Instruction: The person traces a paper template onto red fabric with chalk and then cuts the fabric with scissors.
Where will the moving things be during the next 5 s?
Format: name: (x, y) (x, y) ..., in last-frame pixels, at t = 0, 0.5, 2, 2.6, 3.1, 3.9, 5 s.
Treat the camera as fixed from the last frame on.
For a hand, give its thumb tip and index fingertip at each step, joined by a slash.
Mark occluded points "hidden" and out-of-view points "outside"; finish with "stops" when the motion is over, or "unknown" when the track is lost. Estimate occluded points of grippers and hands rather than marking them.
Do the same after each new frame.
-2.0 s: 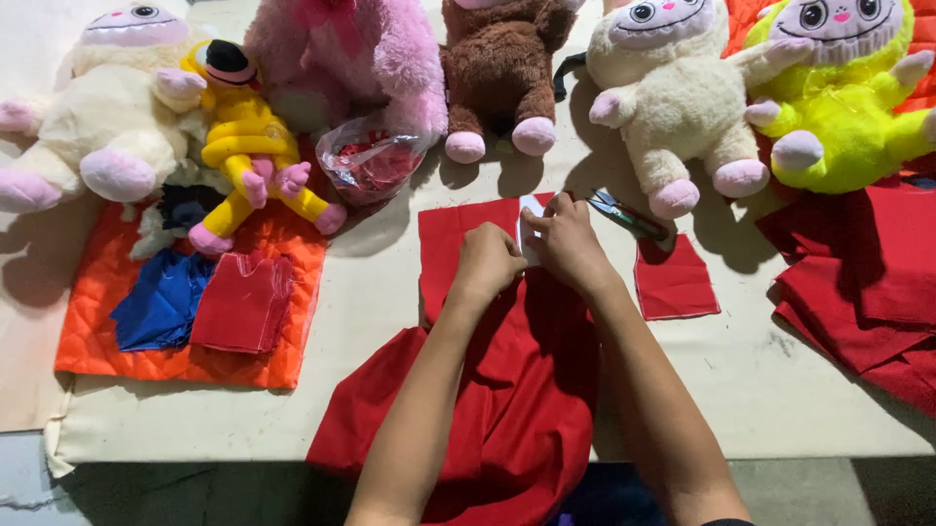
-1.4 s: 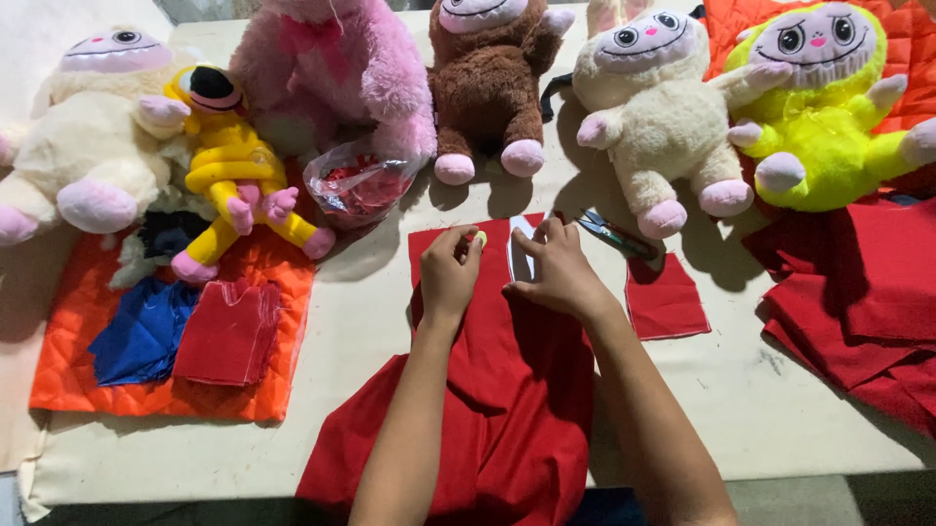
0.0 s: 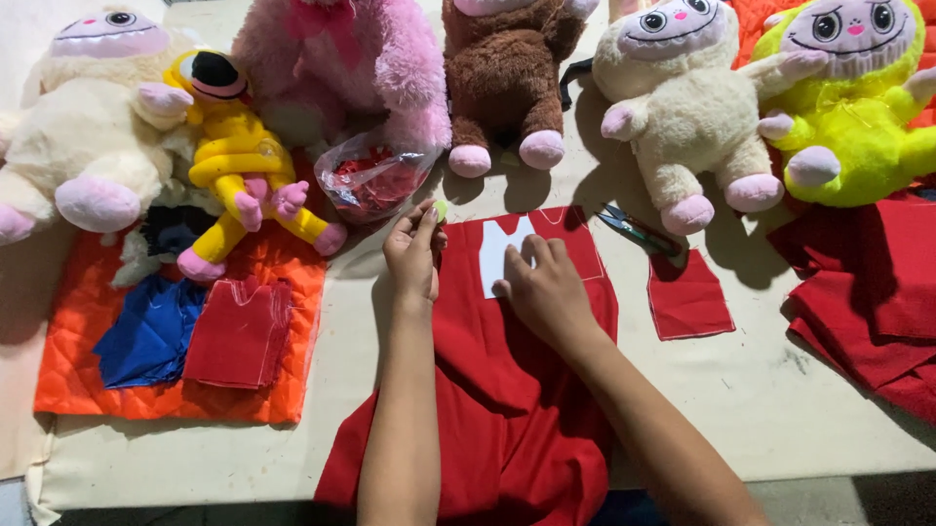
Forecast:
white paper template: (502, 254) (497, 259) (504, 253) (504, 251) (505, 250) (505, 251) (506, 221)
yellow tailor's chalk: (440, 210) (465, 219) (445, 250) (445, 250) (445, 250) (445, 250) (508, 221)
left hand: (435, 210)/(430, 201) (455, 219)/(462, 201) (523, 268)/(519, 239) (523, 268)/(520, 238) (524, 268)/(519, 240) (525, 269)/(520, 240) (507, 279)/(509, 265)
right hand: (503, 284)/(509, 250) (537, 255)/(538, 234) (561, 230)/(565, 219) (562, 231)/(566, 219) (563, 231)/(566, 219) (561, 234)/(564, 221) (448, 245)/(447, 240)

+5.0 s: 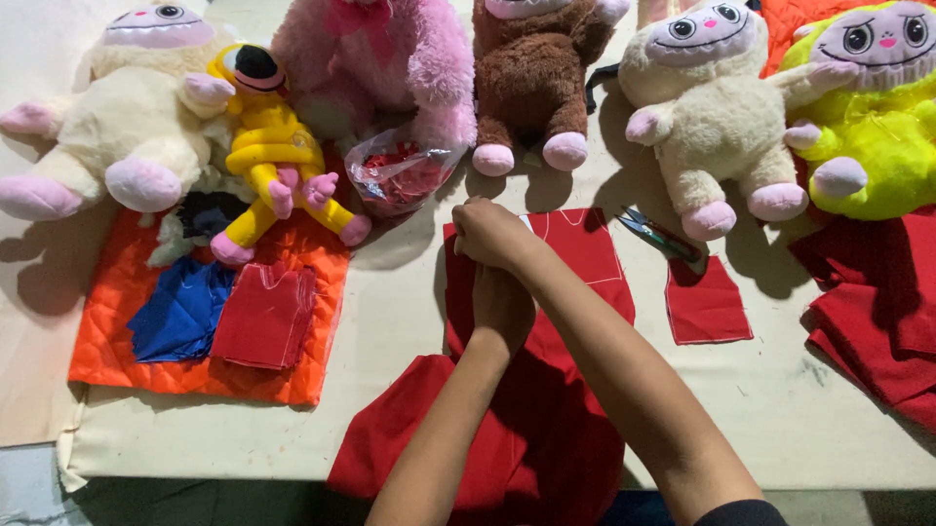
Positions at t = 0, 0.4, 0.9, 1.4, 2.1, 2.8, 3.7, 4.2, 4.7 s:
white paper template: (524, 224) (509, 245) (513, 243) (510, 241) (500, 242) (517, 246) stops
yellow tailor's chalk: (526, 223) (549, 214) hidden hidden hidden hidden hidden hidden hidden
left hand: (521, 281)/(525, 268) (531, 271)/(528, 241) (538, 267)/(531, 241) (534, 271)/(533, 244) (513, 285)/(525, 265) (540, 267)/(535, 244) stops
right hand: (465, 245)/(464, 240) (556, 217)/(548, 206) (543, 232)/(543, 220) (544, 228)/(540, 224) (529, 205)/(530, 202) (559, 225)/(562, 215) (551, 234)/(554, 229) (556, 259)/(558, 255) (569, 261)/(572, 254)

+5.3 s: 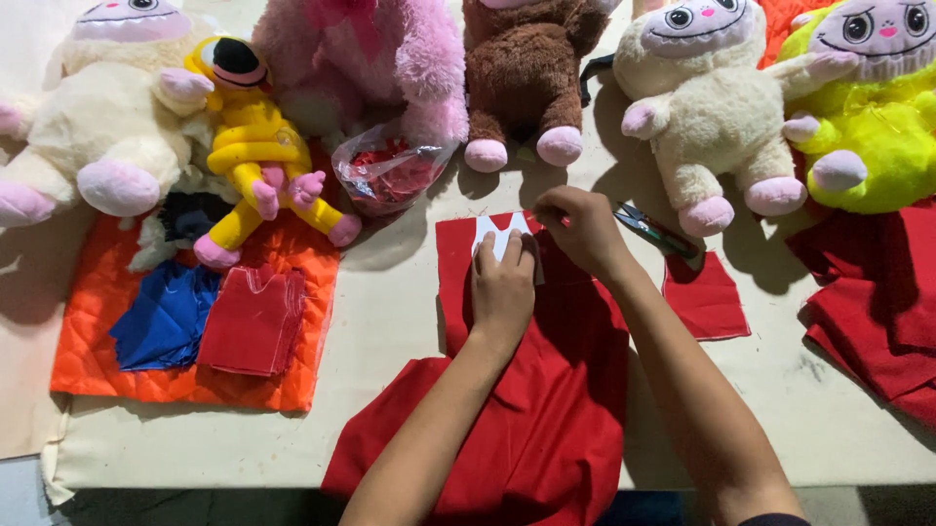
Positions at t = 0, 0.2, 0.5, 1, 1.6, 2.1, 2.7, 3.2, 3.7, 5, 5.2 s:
white paper template: (506, 241) (498, 238) (496, 240) (488, 237) (485, 237) (497, 241) (488, 238) (483, 238) (502, 243) (523, 268) (525, 269)
yellow tailor's chalk: hidden hidden (500, 221) hidden hidden (495, 219) hidden hidden hidden (551, 282) (550, 284)
left hand: (525, 264)/(527, 247) (515, 274)/(512, 265) (513, 281)/(505, 280) (497, 276)/(493, 248) (521, 279)/(505, 240) (511, 282)/(507, 280) (513, 276)/(507, 272) (522, 269)/(525, 255) (517, 281)/(521, 276) (504, 278)/(518, 253) (500, 281)/(520, 256)
right hand: (543, 217)/(535, 209) (515, 217)/(508, 220) (508, 220)/(503, 222) (501, 218)/(500, 218) (494, 205)/(491, 200) (499, 216)/(487, 207) (511, 223)/(507, 233) (506, 227)/(512, 229) (527, 199)/(527, 213) (562, 280)/(557, 276) (563, 282)/(557, 277)

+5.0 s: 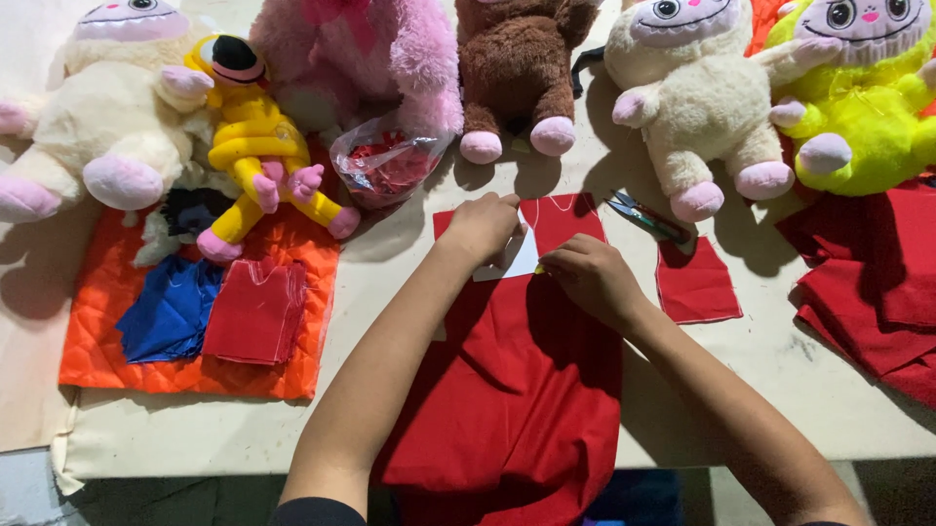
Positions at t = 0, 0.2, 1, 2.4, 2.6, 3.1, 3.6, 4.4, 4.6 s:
white paper template: (512, 257) (513, 257) (509, 251) (502, 232) (500, 233) (498, 235) (497, 236) (505, 231) (509, 231)
yellow tailor's chalk: (538, 269) (537, 271) (498, 277) (575, 210) (566, 209) (513, 213) hidden hidden hidden
left hand: (493, 266)/(506, 242) (489, 270)/(508, 245) (492, 265)/(514, 239) (508, 262)/(515, 259) (520, 275)/(517, 261) (513, 273)/(512, 243) (513, 286)/(520, 273) (520, 285)/(519, 266) (522, 287)/(520, 266)
right hand: (549, 267)/(544, 263) (549, 268)/(543, 264) (510, 274)/(503, 275) (586, 214)/(585, 208) (576, 214)/(577, 209) (516, 220)/(513, 198) (462, 254)/(460, 256) (465, 265)/(463, 265) (465, 256)/(462, 258)

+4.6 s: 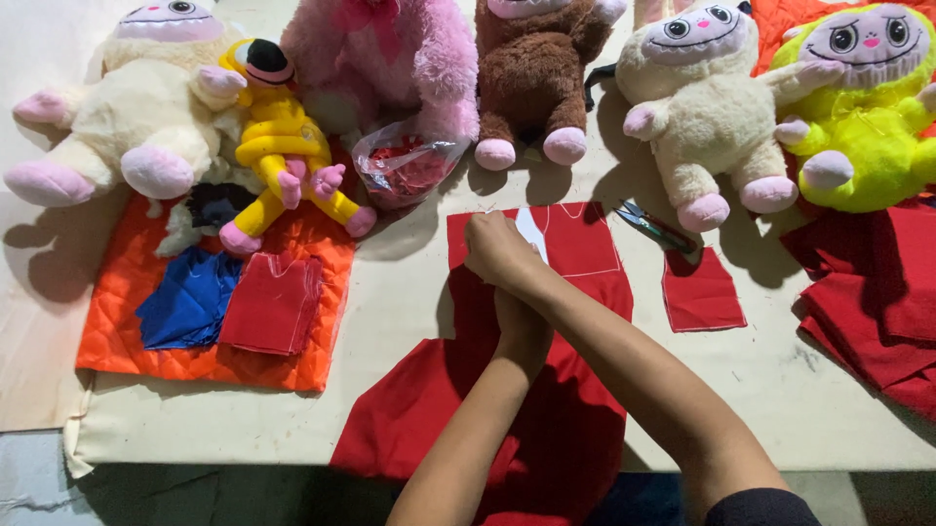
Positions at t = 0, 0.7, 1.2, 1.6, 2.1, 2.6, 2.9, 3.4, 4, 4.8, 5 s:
white paper template: (526, 235) (517, 238) (509, 238) (501, 239) (489, 244) (482, 243) (476, 241) (505, 226) stops
yellow tailor's chalk: hidden hidden hidden hidden hidden hidden hidden (547, 188) (585, 205) (477, 200) (471, 199)
small scissors (thread snips): (658, 231) (658, 231) (658, 231) (658, 231) (658, 231) (658, 231) (658, 231) (658, 231) (658, 231) (629, 219) (632, 216)
left hand: (538, 290)/(536, 270) (544, 294)/(536, 266) (548, 297)/(539, 264) (538, 283)/(532, 255) (542, 294)/(535, 256) (548, 297)/(533, 262) (550, 293)/(535, 249) (535, 277)/(533, 260) (527, 234)/(517, 216) (473, 210)/(469, 192) (468, 208)/(464, 197)
right hand: (482, 258)/(479, 260) (491, 214)/(487, 217) (492, 200)/(488, 197) (495, 197)/(495, 202) (485, 217)/(483, 217) (489, 211)/(486, 218) (491, 197)/(492, 207) (556, 177)/(552, 172) (583, 208)/(592, 195) (646, 246)/(644, 221) (646, 233)/(648, 214)

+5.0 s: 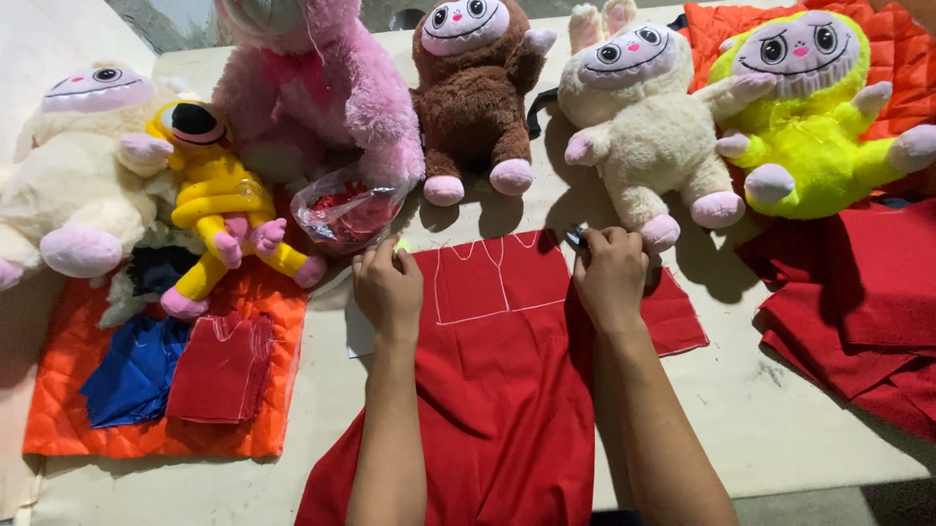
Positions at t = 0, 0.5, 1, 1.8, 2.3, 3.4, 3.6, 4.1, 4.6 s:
yellow tailor's chalk: (402, 244) (384, 262) (365, 282) stops
small scissors (thread snips): (578, 238) (577, 237) (574, 231) (547, 250) (565, 253) (568, 259) (565, 261) (550, 262) (553, 262)
left hand: (401, 252)/(397, 241) (417, 305)/(382, 290) (482, 275)/(450, 243) (526, 297)/(481, 248) (532, 269)/(532, 251) (527, 264)/(527, 235) stops
right hand: (585, 258)/(584, 240) (585, 254)/(582, 240) (589, 248)/(583, 235) (555, 267)/(554, 251) (557, 262)/(555, 237) (563, 243)/(558, 269) (562, 245)/(561, 271) (549, 253)/(557, 282) (550, 251)/(559, 282)

